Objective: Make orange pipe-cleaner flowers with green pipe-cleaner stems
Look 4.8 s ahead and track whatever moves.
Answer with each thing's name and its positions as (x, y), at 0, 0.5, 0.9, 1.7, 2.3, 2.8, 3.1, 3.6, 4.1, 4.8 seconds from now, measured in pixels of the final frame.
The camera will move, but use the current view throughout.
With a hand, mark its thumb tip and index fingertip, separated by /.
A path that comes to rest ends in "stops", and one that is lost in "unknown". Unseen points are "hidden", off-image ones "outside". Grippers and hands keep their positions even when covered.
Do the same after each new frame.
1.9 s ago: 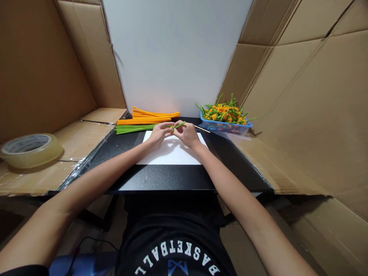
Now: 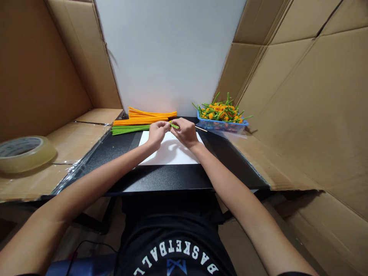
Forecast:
left hand: (172, 124)/(170, 127) (171, 123)/(168, 123) (171, 124)/(164, 121) (172, 131)/(168, 126) (169, 128)/(170, 126) (168, 127)/(169, 127) (169, 127)/(169, 129) (170, 129)/(168, 132) (174, 133)/(172, 126) (173, 132)/(173, 126)

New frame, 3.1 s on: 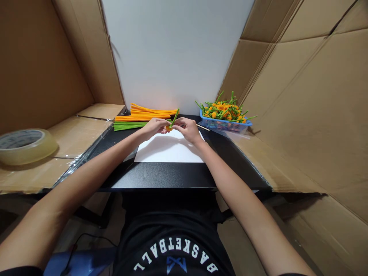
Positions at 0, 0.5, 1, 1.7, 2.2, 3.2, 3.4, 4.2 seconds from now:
left hand: (171, 125)/(171, 126) (172, 127)/(170, 129) (176, 130)/(175, 124) (175, 129)/(175, 123) (177, 126)/(175, 123) (177, 129)/(172, 125) (172, 115)/(170, 126) (180, 134)/(174, 131)
right hand: (171, 126)/(171, 125) (170, 128)/(170, 129) (173, 124)/(173, 125) (173, 125)/(172, 126) (172, 122)/(173, 125) (170, 125)/(172, 128) (167, 126)/(171, 130) (172, 133)/(174, 130)

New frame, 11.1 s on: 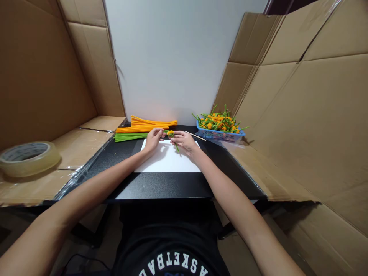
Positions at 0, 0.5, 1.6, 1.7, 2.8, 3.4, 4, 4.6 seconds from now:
left hand: (164, 130)/(164, 130) (173, 139)/(172, 132) (158, 133)/(156, 134) (161, 133)/(160, 134) unknown
right hand: (171, 140)/(173, 133) (177, 135)/(174, 136) (227, 111)/(218, 104) (227, 110)/(219, 103) (161, 138)/(160, 133) (164, 133)/(162, 126) (165, 132)/(164, 131) (165, 131)/(165, 134)

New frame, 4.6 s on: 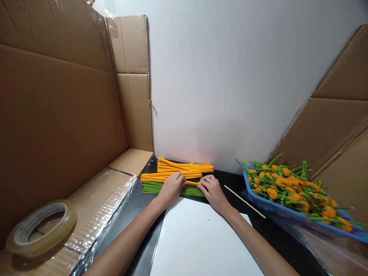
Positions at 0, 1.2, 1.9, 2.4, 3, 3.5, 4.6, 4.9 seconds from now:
orange pipe cleaner: (189, 183) (180, 182) (177, 179) (173, 179) (176, 179) (176, 178) (168, 191) (216, 197)
orange pipe cleaner: (190, 184) (183, 183) (179, 180) (175, 180) (178, 180) (179, 179) (168, 193) (220, 195)
bundle of orange pipe cleaners: (180, 169) (180, 169) (181, 168) (174, 167) (175, 167) (174, 163) (173, 169) (173, 169)
left hand: (185, 181)/(184, 183) (167, 176)/(166, 173) (167, 167)/(171, 162) (159, 165)/(160, 162) (167, 170)/(168, 165) (168, 160)/(172, 154) (200, 184)/(201, 176) (229, 194)/(226, 200)
right hand: (198, 184)/(197, 186) (207, 185)/(206, 190) (205, 186)/(202, 188) (205, 185)/(202, 187) (206, 185)/(203, 187) (207, 185)/(204, 187) (211, 180)/(208, 180) (230, 185)/(224, 183)

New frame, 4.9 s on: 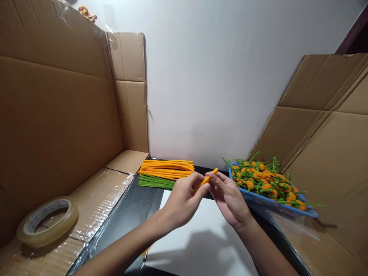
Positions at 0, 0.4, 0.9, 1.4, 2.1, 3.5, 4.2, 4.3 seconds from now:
orange pipe cleaner: (201, 185) (191, 252) (179, 198) (165, 213) (165, 212) (162, 211) (159, 216) (159, 217)
orange pipe cleaner: (204, 183) (202, 257) (258, 201) (252, 260) (250, 260) outside (210, 232) (210, 233)
left hand: (210, 182)/(208, 188) (207, 206)/(201, 215) (187, 197)/(194, 196) (198, 209)/(199, 209) (199, 208)/(199, 203) (198, 213)/(200, 214) (196, 211)/(195, 209) (196, 211)/(194, 209)
right hand: (210, 174)/(208, 175) (208, 196)/(207, 207) (223, 196)/(212, 189) (205, 207)/(199, 201) (203, 207)/(200, 206) (201, 209)/(199, 212) (197, 210)/(196, 209) (197, 210)/(196, 208)

